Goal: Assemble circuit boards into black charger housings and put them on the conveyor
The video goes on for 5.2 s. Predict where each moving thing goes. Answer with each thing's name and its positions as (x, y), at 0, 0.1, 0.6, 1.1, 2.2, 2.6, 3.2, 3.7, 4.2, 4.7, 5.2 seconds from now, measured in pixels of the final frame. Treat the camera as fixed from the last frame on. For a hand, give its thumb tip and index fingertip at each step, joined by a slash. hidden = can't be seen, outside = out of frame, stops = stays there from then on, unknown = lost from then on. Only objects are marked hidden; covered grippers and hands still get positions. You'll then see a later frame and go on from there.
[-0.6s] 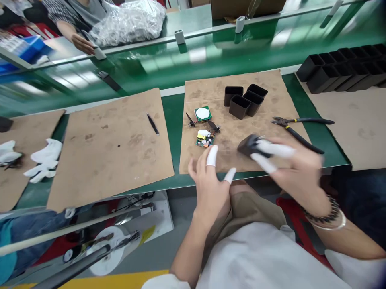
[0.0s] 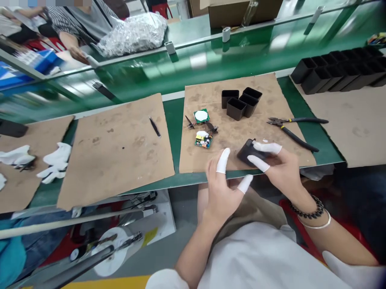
black charger housing with board inside: (250, 153) (253, 160) (254, 174) (244, 169) (122, 84) stops
black charger housing: (236, 109) (236, 109) (236, 109) (236, 109) (236, 108) (238, 114) (235, 178) (235, 177) (208, 166) (226, 186) (228, 185)
green circuit board with plug cap: (201, 116) (201, 116) (201, 116) (201, 116) (201, 116) (201, 116) (201, 114) (197, 101) (205, 135) (250, 200) (256, 207)
left hand: (246, 171)/(229, 148) (256, 172)/(238, 146) (273, 177)/(245, 153) (228, 152)/(242, 165) (258, 177)/(253, 164) (245, 175)/(232, 153) (255, 204)/(234, 162) (250, 206)/(233, 162) (224, 181)/(199, 150) (259, 206)/(230, 164) (263, 205)/(238, 166)
right hand: (251, 156)/(254, 149) (254, 155)/(253, 153) (259, 157)/(244, 154) (251, 176)/(242, 159) (232, 108)/(237, 97) (239, 116)/(229, 115) (201, 116)/(186, 105) (199, 105)/(200, 100) (201, 157)/(198, 124) (256, 209)/(243, 192) (262, 220)/(247, 199)

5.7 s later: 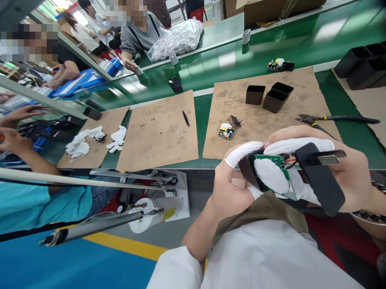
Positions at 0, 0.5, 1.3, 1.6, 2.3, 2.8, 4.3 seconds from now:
black charger housing: (249, 169) (250, 169) (250, 169) (247, 167) (242, 169) (242, 170) (252, 150)
green circuit board with plug cap: (272, 174) (276, 175) (281, 169) (275, 170) (262, 174) (260, 175) (252, 146)
circuit board with yellow transformer and plug cap: (277, 65) (277, 65) (277, 65) (277, 65) (277, 65) (277, 65) (190, 82)
left hand: (284, 185)/(261, 147) (285, 185)/(266, 147) (280, 191)/(254, 147) (275, 193)/(248, 146) (270, 181)/(255, 148) (273, 188)/(255, 151) (204, 95)/(200, 90)
right hand: (276, 186)/(267, 160) (283, 180)/(268, 153) (295, 182)/(277, 152) unknown

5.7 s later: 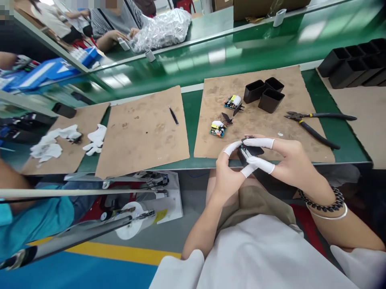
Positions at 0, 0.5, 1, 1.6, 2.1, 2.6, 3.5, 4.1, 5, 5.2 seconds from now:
black charger housing: (250, 153) (241, 153) (236, 153) (230, 149) (249, 136) (254, 138) (242, 140) (248, 142) (260, 129) (254, 135)
left hand: (256, 161)/(241, 143) (256, 163)/(241, 143) (257, 164)/(243, 142) (255, 162)/(243, 145) (242, 166)/(223, 143) (234, 161)/(222, 143) (265, 163)/(244, 138) (262, 172)/(245, 142) (240, 160)/(228, 143) (252, 163)/(235, 139)
right hand: (252, 155)/(242, 143) (252, 161)/(241, 148) (251, 164)/(245, 149) (252, 163)/(245, 152) (257, 158)/(255, 145) (261, 155)/(261, 147) unknown

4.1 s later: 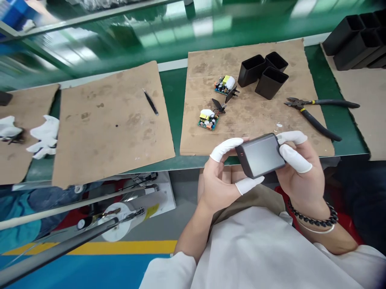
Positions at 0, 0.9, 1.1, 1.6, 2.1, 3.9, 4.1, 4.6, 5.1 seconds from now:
black charger housing: hidden (279, 122) (271, 133) hidden hidden outside stops
green circuit board with plug cap: hidden outside outside outside outside (282, 28) (278, 28) (279, 47) (280, 49)
left hand: (264, 177)/(243, 140) (235, 157)/(221, 139) (249, 160)/(229, 134) (267, 196)/(250, 153) (263, 201)/(249, 157) (245, 149)/(246, 136) (248, 146)/(247, 136) (247, 148)/(244, 138) (254, 131)/(249, 123)
right hand: (272, 146)/(276, 142) (257, 144)/(258, 134) (249, 143)/(257, 136) (259, 159)/(259, 156) (274, 151)/(256, 145) (297, 32)/(293, 33) (286, 38)/(289, 33) (293, 31)/(294, 28) unknown

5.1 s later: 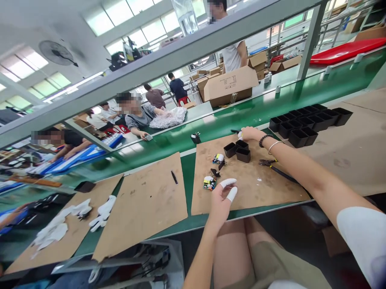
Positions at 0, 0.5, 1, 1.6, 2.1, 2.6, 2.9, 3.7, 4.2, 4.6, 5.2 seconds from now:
green circuit board with plug cap: (246, 133) (246, 135) (257, 136) (257, 184) (263, 189) (265, 187) (263, 187) (247, 195) (251, 195) (243, 199) (241, 201)
black charger housing: (230, 149) (229, 149) (233, 154) (243, 182) (242, 189) (241, 191) (240, 190) (237, 194) (238, 195) (238, 200) (239, 206)
left hand: (236, 187)/(235, 181) (229, 157)/(226, 148) (237, 163)/(232, 148) (251, 191)/(248, 160) (253, 195)/(250, 172) (252, 197)/(250, 175) (252, 196)/(251, 176) (255, 200)/(241, 178) (256, 202)/(243, 179) (255, 210)/(240, 186) (257, 222)/(239, 192)

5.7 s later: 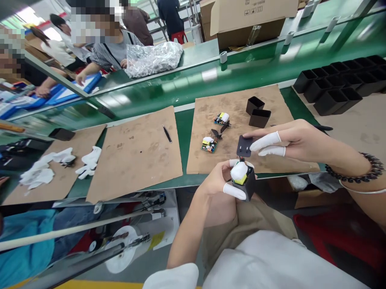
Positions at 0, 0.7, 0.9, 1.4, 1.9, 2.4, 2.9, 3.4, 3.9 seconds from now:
green circuit board with plug cap: (239, 172) (242, 157) hidden hidden hidden hidden hidden hidden hidden
black charger housing: (244, 184) (240, 159) (240, 155) (250, 146) (254, 145) (245, 165) (241, 168) (247, 173) (241, 168)
left hand: (246, 208)/(249, 169) (254, 164)/(238, 146) (245, 159)/(236, 144) (222, 168)/(211, 152) (222, 166)/(215, 155) (257, 171)/(240, 148) (248, 175)/(235, 153) (260, 181)/(239, 162) unknown
right hand: (261, 154)/(252, 156) (253, 150)/(246, 149) (245, 153)/(240, 153) (250, 155)/(252, 148) (250, 152)/(250, 148) (249, 154)/(241, 158) (250, 163)/(250, 160) (249, 173)/(252, 167) (240, 173)/(238, 162)

